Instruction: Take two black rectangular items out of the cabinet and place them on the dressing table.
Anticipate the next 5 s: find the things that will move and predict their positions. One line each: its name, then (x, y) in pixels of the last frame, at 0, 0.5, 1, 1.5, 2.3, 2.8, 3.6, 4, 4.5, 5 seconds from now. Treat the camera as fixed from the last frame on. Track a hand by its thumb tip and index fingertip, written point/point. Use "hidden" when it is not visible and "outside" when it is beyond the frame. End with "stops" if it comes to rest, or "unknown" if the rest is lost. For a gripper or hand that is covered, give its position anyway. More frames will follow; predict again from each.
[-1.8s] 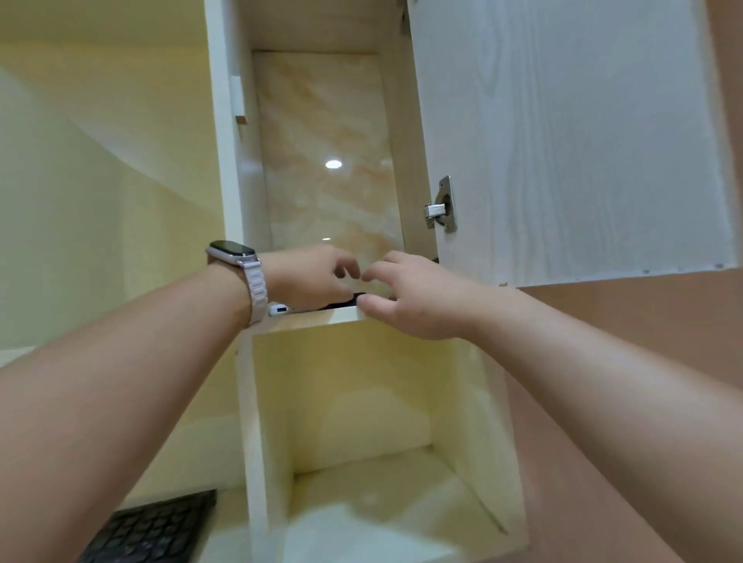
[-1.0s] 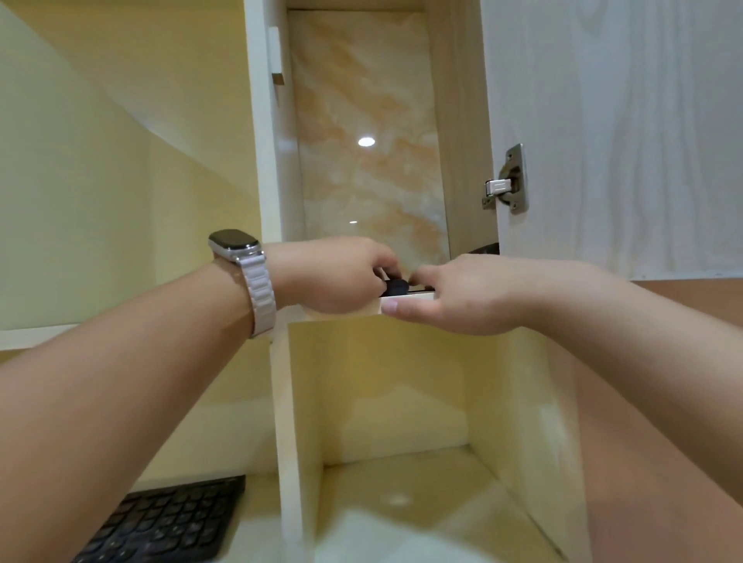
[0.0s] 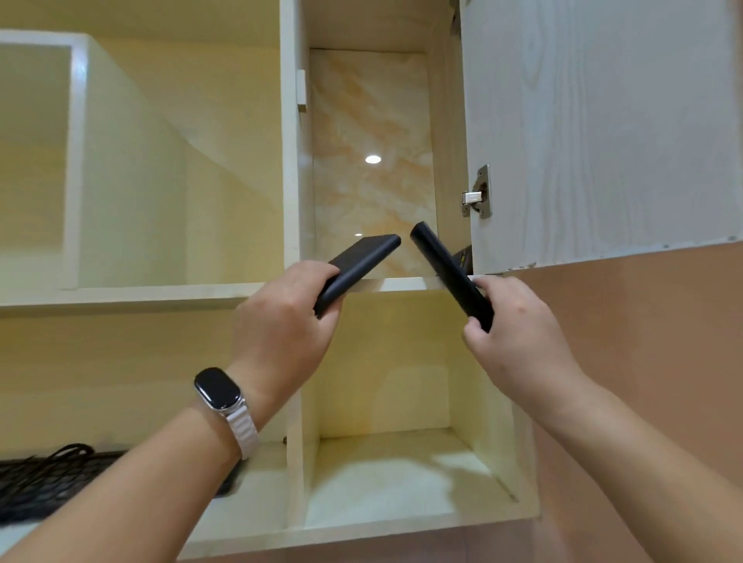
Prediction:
flat black power bank: (353, 269) (366, 329) (414, 510) outside hidden hidden hidden hidden hidden hidden
slim black rounded device: (453, 276) (478, 374) (515, 537) outside hidden hidden hidden hidden hidden hidden
left hand: (339, 289)/(339, 271) (356, 361)/(357, 338) (410, 526)/(409, 505) outside unknown
right hand: (475, 315)/(466, 281) (482, 402)/(481, 395) (522, 555)/(517, 554) outside unknown

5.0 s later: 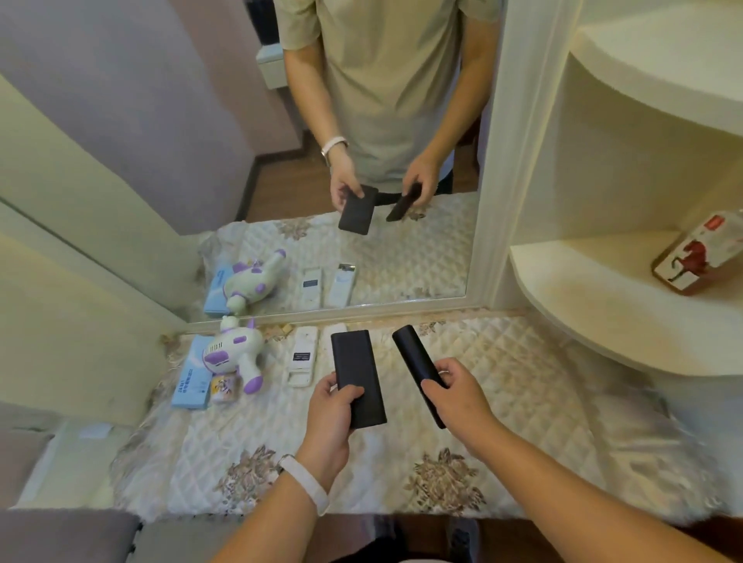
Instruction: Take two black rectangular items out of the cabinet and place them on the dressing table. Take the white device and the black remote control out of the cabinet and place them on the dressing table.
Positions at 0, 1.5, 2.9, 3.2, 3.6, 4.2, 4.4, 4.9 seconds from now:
flat black power bank: (359, 378) (366, 331) (315, 558) hidden hidden hidden hidden hidden
slim black rounded device: (421, 375) (406, 347) hidden hidden hidden hidden hidden hidden
left hand: (361, 391)/(354, 376) (363, 354)/(360, 337) outside unknown
right hand: (424, 380)/(425, 374) (413, 350)/(415, 345) outside unknown

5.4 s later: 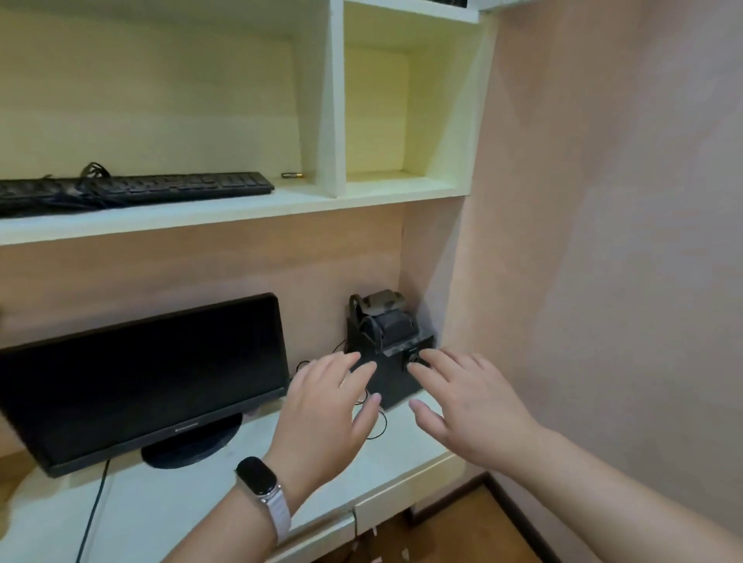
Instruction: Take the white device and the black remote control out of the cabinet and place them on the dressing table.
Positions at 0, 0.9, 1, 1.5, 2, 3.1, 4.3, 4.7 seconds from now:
white power bank: hidden hidden hidden outside hidden outside (427, 263) (496, 339)
black remote control with colored buttons: hidden outside outside hidden hidden (483, 18) (484, 263) (584, 359)
left hand: (373, 396)/(369, 369) (410, 106)/(397, 85) (419, 60)/(406, 36) outside (374, 3)/(347, 8) outside (423, 263)/(424, 265) (493, 346)/(496, 340)
right hand: (416, 403)/(419, 373) (441, 101)/(442, 89) (442, 67)/(442, 56) outside outside/(448, 5) (491, 27)/(495, 6) (488, 271)/(490, 261) (585, 371)/(590, 360)

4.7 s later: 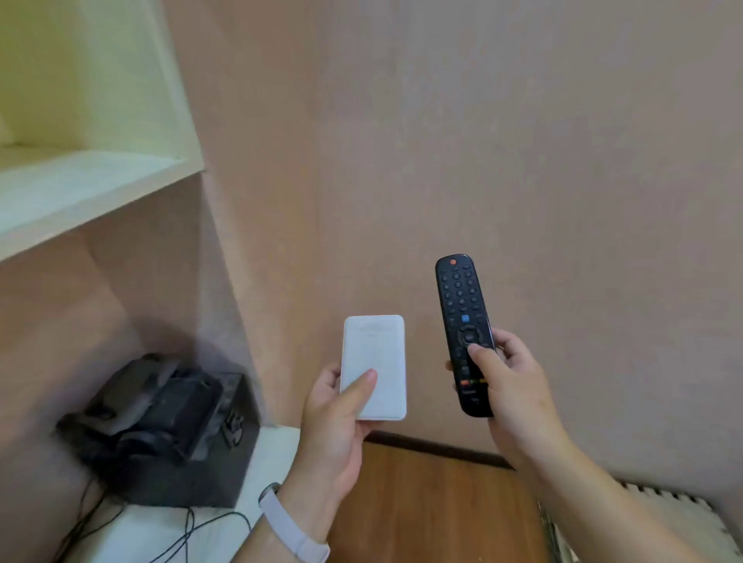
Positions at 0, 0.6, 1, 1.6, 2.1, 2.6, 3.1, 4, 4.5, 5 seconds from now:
white power bank: (374, 367) outside outside hidden hidden hidden hidden hidden hidden hidden
black remote control with colored buttons: (467, 334) outside hidden hidden hidden hidden hidden hidden hidden hidden
left hand: (374, 376)/(368, 364) outside outside unknown
right hand: (471, 345)/(468, 331) outside unknown

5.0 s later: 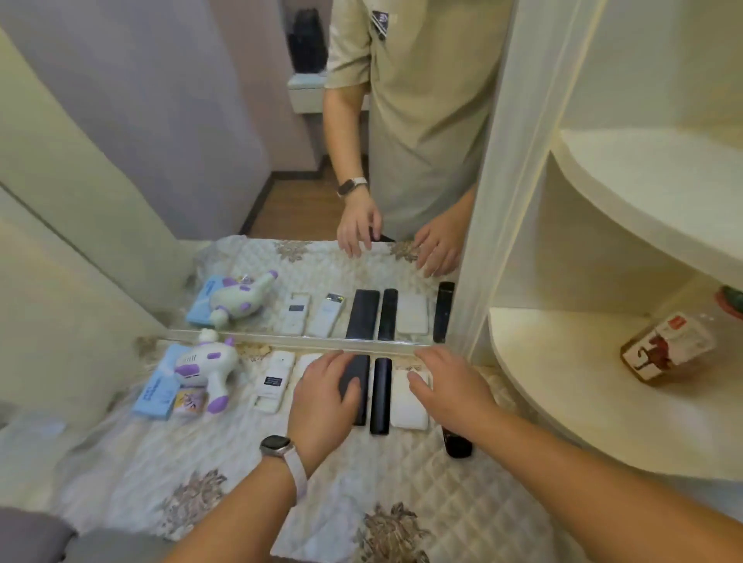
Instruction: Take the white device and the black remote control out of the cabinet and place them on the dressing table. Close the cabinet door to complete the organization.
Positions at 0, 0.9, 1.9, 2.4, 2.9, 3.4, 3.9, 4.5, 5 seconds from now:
left hand: (355, 380)/(354, 354) outside unknown
right hand: (411, 370)/(414, 351) outside unknown

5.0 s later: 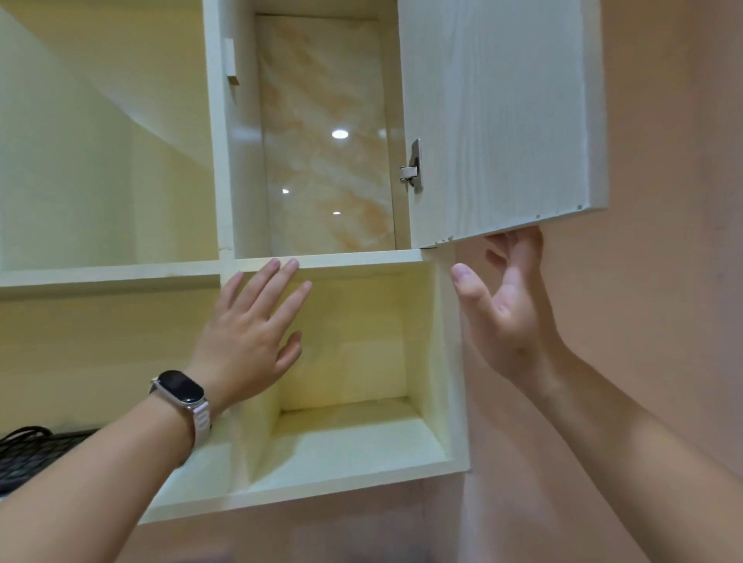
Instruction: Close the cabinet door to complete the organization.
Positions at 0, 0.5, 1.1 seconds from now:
white cabinet door: (502, 107) (363, 124) (333, 136)
right hand: (458, 264)/(484, 214) (340, 285)/(375, 196) (317, 294)/(323, 225)

